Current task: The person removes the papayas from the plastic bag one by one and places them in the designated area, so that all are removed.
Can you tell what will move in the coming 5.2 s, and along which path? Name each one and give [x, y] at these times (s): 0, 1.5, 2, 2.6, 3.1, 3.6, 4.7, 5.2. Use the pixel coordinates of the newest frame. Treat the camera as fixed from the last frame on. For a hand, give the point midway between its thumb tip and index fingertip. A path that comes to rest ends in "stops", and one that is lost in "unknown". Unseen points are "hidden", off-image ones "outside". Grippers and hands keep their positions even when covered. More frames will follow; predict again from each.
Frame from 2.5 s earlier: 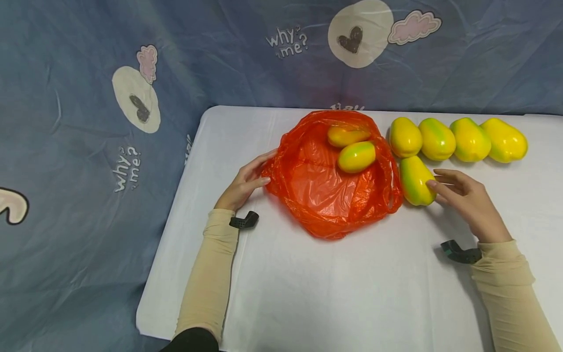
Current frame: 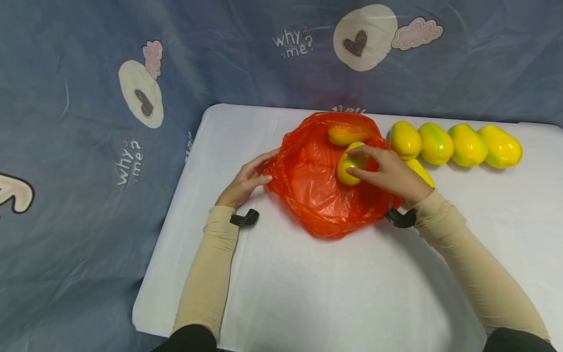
yellow-green papaya: [353, 163] [351, 169] [352, 169] [362, 163] [377, 161] [392, 161] [439, 158] [454, 162]
right hand: [337, 164] [335, 166] [338, 165] [352, 162] [369, 159] [385, 160] [433, 158] [447, 162]

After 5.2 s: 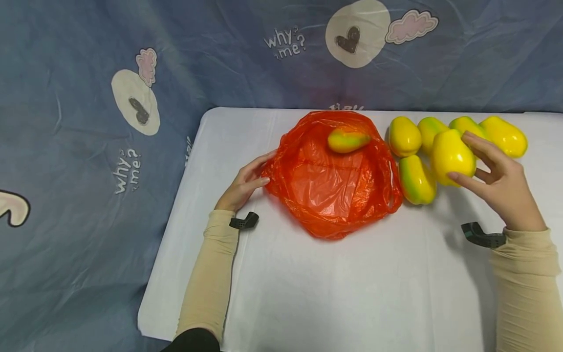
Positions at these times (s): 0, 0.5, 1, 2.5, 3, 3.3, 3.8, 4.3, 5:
yellow-green papaya: [453, 157] [455, 168] [452, 176] [452, 184] [445, 187] stops
right hand: [447, 157] [446, 167] [444, 173] [443, 177] [451, 164] [435, 156] [390, 149] [351, 151] [329, 146]

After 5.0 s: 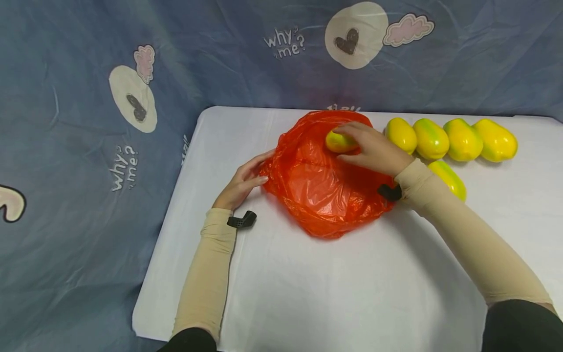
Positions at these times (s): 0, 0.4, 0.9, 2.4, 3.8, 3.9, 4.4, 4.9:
yellow-green papaya: [346, 140] [343, 141] [340, 155] [336, 156] [382, 142] [387, 142] [415, 143] [442, 145]
right hand: [327, 145] [320, 145] [316, 144] [318, 161] [367, 143] [373, 142] [403, 143] [431, 144]

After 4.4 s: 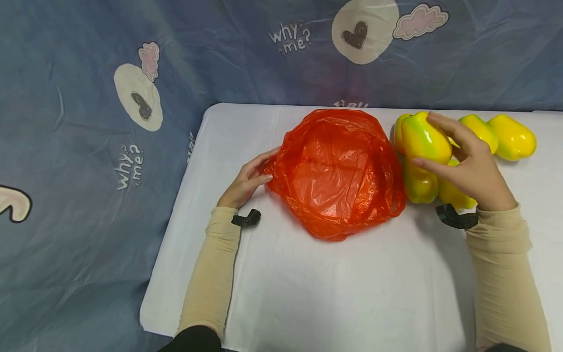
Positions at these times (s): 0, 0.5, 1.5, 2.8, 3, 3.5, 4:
yellow-green papaya: [426, 141] [454, 144] [499, 159] [495, 180] stops
right hand: [413, 141] [443, 142] [486, 155] [479, 169] [475, 171] [472, 171] [478, 168]

